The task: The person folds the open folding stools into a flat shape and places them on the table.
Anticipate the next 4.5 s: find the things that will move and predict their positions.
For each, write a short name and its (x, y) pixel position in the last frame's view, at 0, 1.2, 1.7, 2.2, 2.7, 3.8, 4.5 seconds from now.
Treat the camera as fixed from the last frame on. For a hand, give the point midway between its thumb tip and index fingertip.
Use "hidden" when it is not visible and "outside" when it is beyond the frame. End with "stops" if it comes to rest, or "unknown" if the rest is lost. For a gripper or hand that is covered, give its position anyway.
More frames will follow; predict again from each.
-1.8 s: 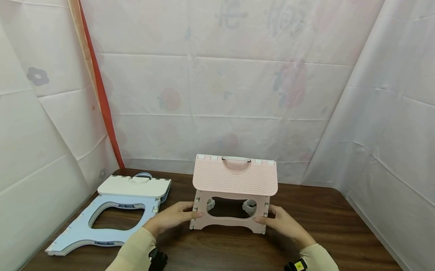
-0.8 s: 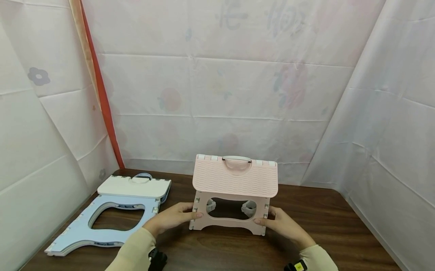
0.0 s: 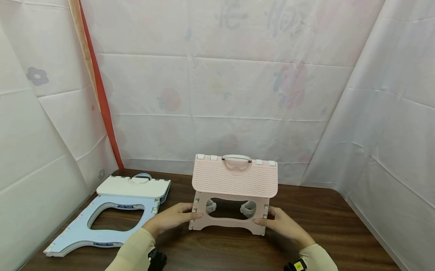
left hand: (197, 212) (197, 213) (197, 213) (197, 213) (197, 213) (191, 199) (191, 192)
right hand: (250, 217) (249, 218) (249, 218) (249, 219) (249, 218) (260, 205) (262, 198)

